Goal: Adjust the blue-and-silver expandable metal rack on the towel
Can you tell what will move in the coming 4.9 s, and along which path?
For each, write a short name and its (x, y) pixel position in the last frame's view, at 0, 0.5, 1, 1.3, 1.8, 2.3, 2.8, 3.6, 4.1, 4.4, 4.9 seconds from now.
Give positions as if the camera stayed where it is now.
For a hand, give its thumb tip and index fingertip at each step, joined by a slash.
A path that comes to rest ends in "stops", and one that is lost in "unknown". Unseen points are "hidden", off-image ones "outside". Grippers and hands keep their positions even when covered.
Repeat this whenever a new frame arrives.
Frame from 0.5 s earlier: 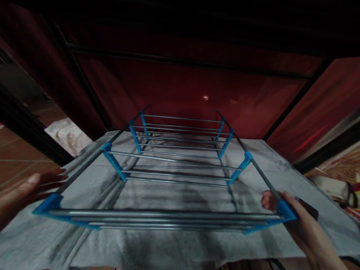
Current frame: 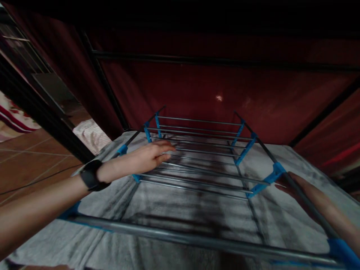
blue-and-silver metal rack: (194, 174) (194, 169) (189, 169) (190, 167) (192, 167) (193, 165) (194, 163) (194, 165) (194, 165) (194, 167) (190, 169)
left hand: (171, 155)/(177, 152) (224, 180)/(226, 178) (252, 180)/(255, 179) (254, 177)/(257, 176) (262, 179)/(268, 178) (277, 178)/(270, 178) (274, 175)/(266, 176) (272, 174)/(267, 173) (273, 174)/(267, 175) (275, 175)/(271, 171) (257, 176)/(251, 173)

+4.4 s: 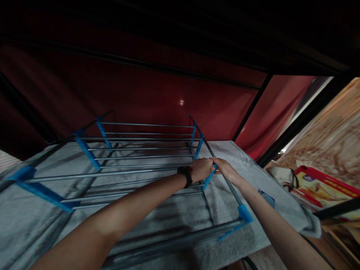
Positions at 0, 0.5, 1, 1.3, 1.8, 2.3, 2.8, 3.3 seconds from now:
left hand: (214, 169)/(212, 166) (200, 172)/(197, 171) unknown

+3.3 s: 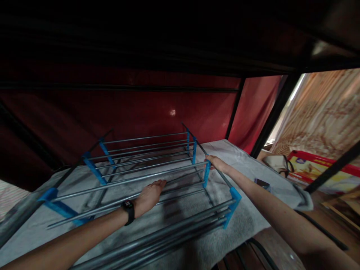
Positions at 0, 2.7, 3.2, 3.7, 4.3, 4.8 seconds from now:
blue-and-silver metal rack: (149, 184) (155, 187) (155, 189) (143, 194) (140, 196) (139, 196)
left hand: (154, 192)/(167, 183) (161, 191)/(169, 188) outside/(13, 206) (55, 222)/(69, 211) (69, 216)/(77, 209) (70, 217)/(79, 208)
right hand: (206, 157)/(203, 162) (177, 184)/(172, 187) (175, 185)/(172, 187) (175, 186)/(174, 189) (129, 203)/(123, 199) (88, 214)/(83, 212)

